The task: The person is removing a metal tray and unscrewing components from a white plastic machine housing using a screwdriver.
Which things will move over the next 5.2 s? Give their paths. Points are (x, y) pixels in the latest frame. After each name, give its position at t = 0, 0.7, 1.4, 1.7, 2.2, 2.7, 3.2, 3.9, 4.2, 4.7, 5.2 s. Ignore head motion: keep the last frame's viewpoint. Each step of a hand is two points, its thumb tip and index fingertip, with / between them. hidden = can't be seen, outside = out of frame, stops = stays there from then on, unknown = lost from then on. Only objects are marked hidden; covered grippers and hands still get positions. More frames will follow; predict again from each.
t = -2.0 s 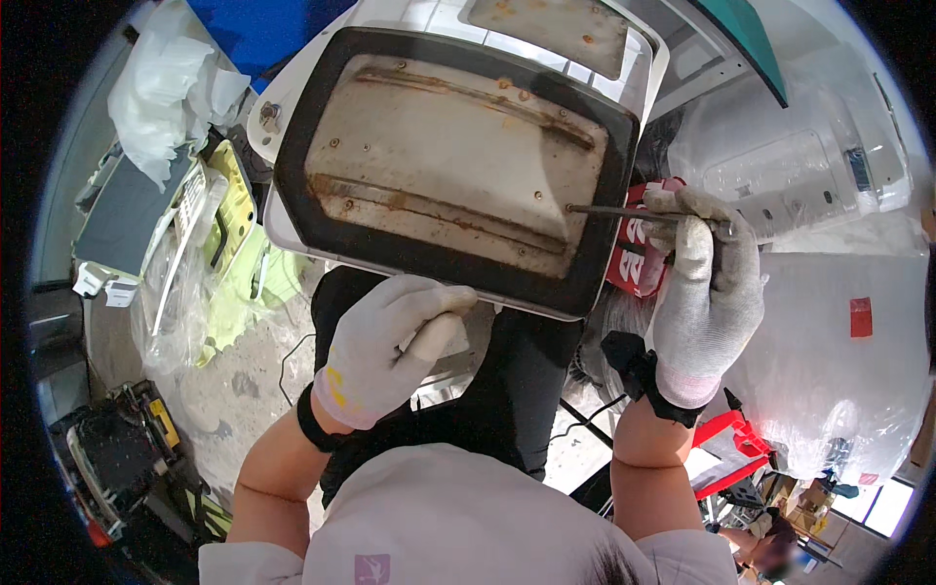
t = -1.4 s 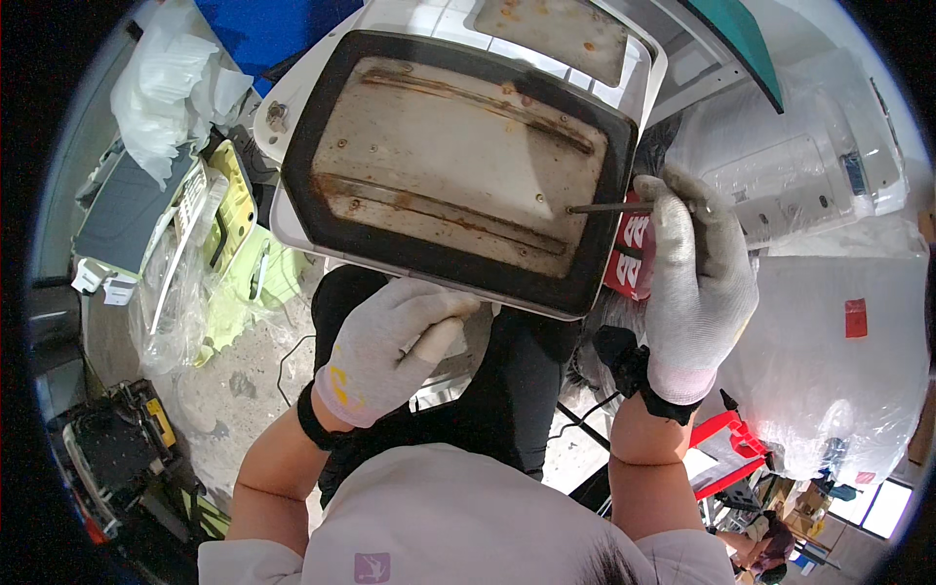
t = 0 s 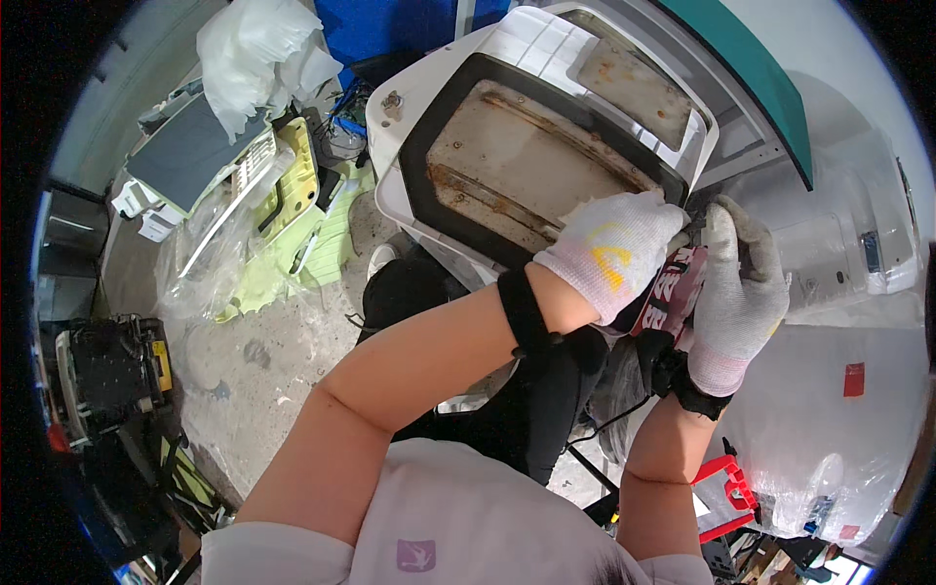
thin metal screwdriver: (692, 224) (683, 218) (685, 225) (681, 222) (682, 214) (672, 211) (655, 211) (655, 228) (655, 221) (672, 213) (672, 225)
left hand: (666, 240)/(674, 224) (659, 232)/(668, 209) (676, 242)/(669, 221) (668, 237)/(661, 218) (665, 228)/(660, 205) (645, 217)/(642, 203) (615, 225)/(613, 209) (643, 239)/(631, 222) (642, 240)/(629, 220) (643, 239)/(626, 218) (643, 193)/(622, 173)
right hand: (721, 217)/(722, 206) (771, 170)/(730, 174) (774, 160)/(734, 175) (759, 153)/(735, 204) (736, 178)/(706, 169) (731, 187)/(702, 164) (741, 166)/(697, 190) (727, 149)/(721, 208) (723, 144)/(709, 206) (696, 209)/(682, 183) (688, 210)/(686, 191)

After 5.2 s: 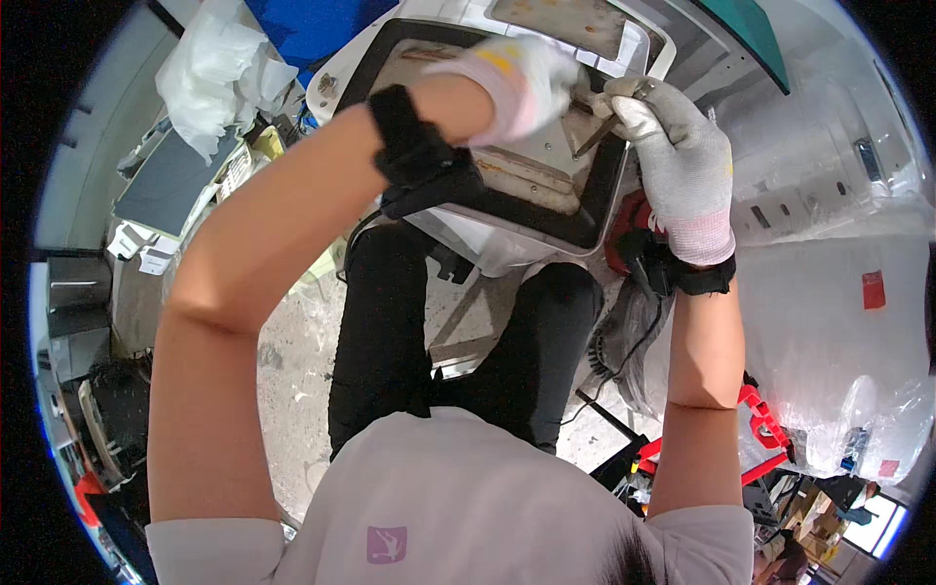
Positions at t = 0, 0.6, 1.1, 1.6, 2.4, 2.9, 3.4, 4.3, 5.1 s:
left hand: (579, 105)/(557, 92) (649, 99)/(656, 91) (660, 6)/(628, 81) (661, 21)/(674, 73) (723, 67)/(678, 107) (686, 30)/(663, 77) (699, 73)/(676, 104) (708, 71)/(669, 109) (700, 69)/(680, 61)
right hand: (619, 102)/(616, 87) (585, 145)/(587, 130) (575, 143)/(578, 129) (578, 149)/(581, 122) (577, 154)/(578, 130) (571, 149)/(583, 127) (582, 158)/(585, 134) (580, 150)/(574, 124) (578, 155)/(586, 133)

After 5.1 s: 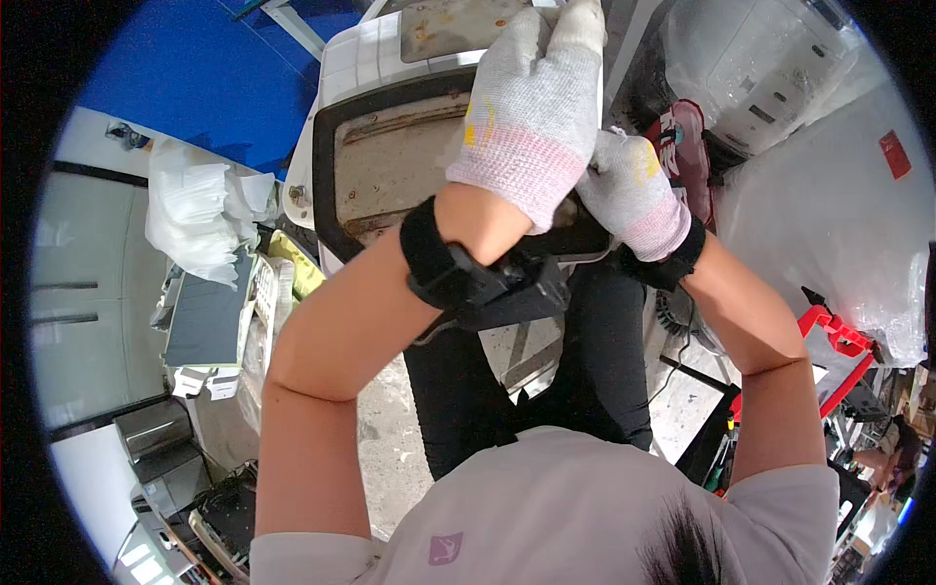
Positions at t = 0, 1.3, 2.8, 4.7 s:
left hand: (608, 22)/(586, 20) (664, 90)/(640, 92) (558, 130)/(564, 102) (565, 143)/(554, 124)
right hand: (547, 162)/(544, 135) (552, 158)/(539, 123) (560, 29)/(534, 22) (555, 19)/(520, 26)

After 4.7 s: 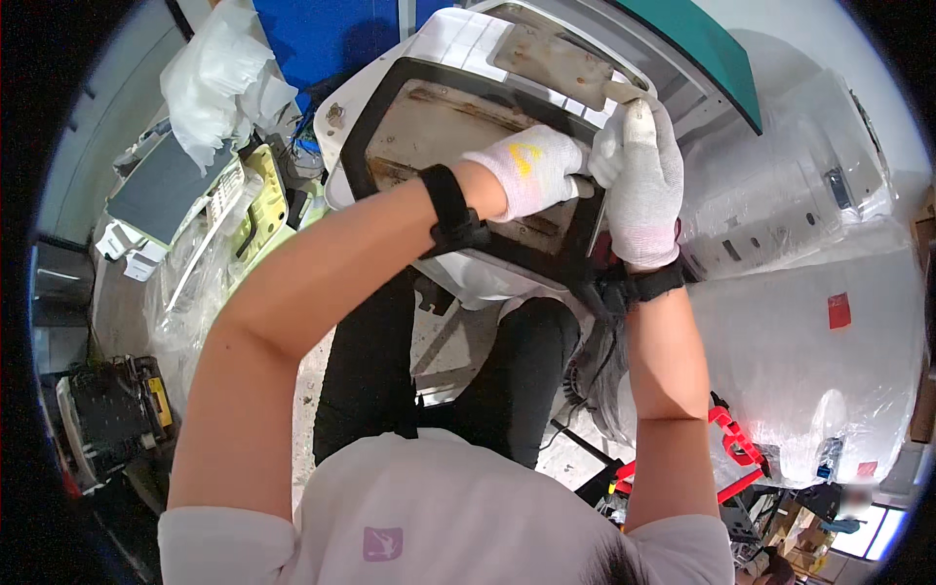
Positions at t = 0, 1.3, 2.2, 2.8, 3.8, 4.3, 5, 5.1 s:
thin metal screwdriver: (597, 164) (589, 175) (585, 178) (579, 216) (550, 239) (555, 277) (600, 268) (601, 267)
left hand: (581, 194)/(578, 176) (584, 198)/(587, 178) (587, 196)/(582, 182) (544, 262)/(559, 231) (474, 298)/(494, 281) stops
right hand: (640, 107)/(612, 96) (629, 111)/(592, 101) (599, 106)/(562, 111) (591, 213)/(596, 207) (542, 268)/(548, 240) (543, 289)/(553, 270) (596, 281)/(600, 265) (595, 281)/(599, 263)

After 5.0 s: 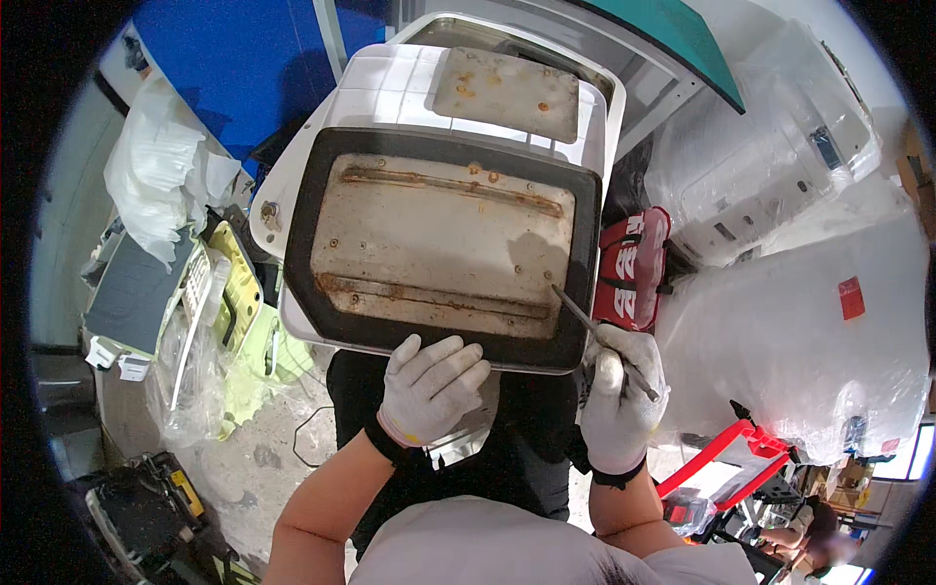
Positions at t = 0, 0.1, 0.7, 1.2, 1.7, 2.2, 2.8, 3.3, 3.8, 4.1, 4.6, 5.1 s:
thin metal screwdriver: (603, 339) (604, 337) (604, 345) (581, 356) (581, 324) (574, 306) (580, 319) (572, 299) (577, 317) (593, 320) (602, 307) (596, 314)
right hand: (600, 355)/(602, 338) (599, 353)/(601, 334) (598, 357)/(600, 339) (577, 366)/(577, 353) (560, 323)/(571, 316) (561, 303)/(569, 294) (577, 313)/(567, 309) (568, 292)/(567, 289) (575, 307)/(570, 303) (601, 312)/(586, 303) (616, 294)/(598, 294) (599, 305)/(583, 299)

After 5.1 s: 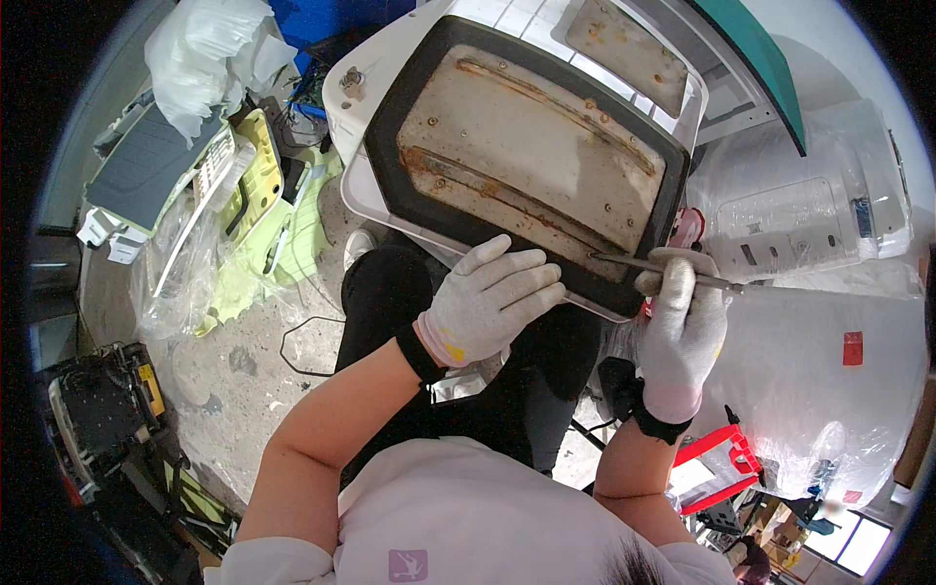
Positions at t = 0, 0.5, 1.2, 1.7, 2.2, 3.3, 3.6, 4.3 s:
thin metal screwdriver: (670, 271) (665, 271) (664, 266) (653, 270) (642, 259) stops
right hand: (678, 262)/(659, 255) (666, 261)/(653, 254) (731, 258)/(713, 239) (779, 311)/(688, 276) (778, 286)/(704, 282) (780, 257)/(712, 303) (769, 252)/(705, 299) (730, 267)/(663, 285)

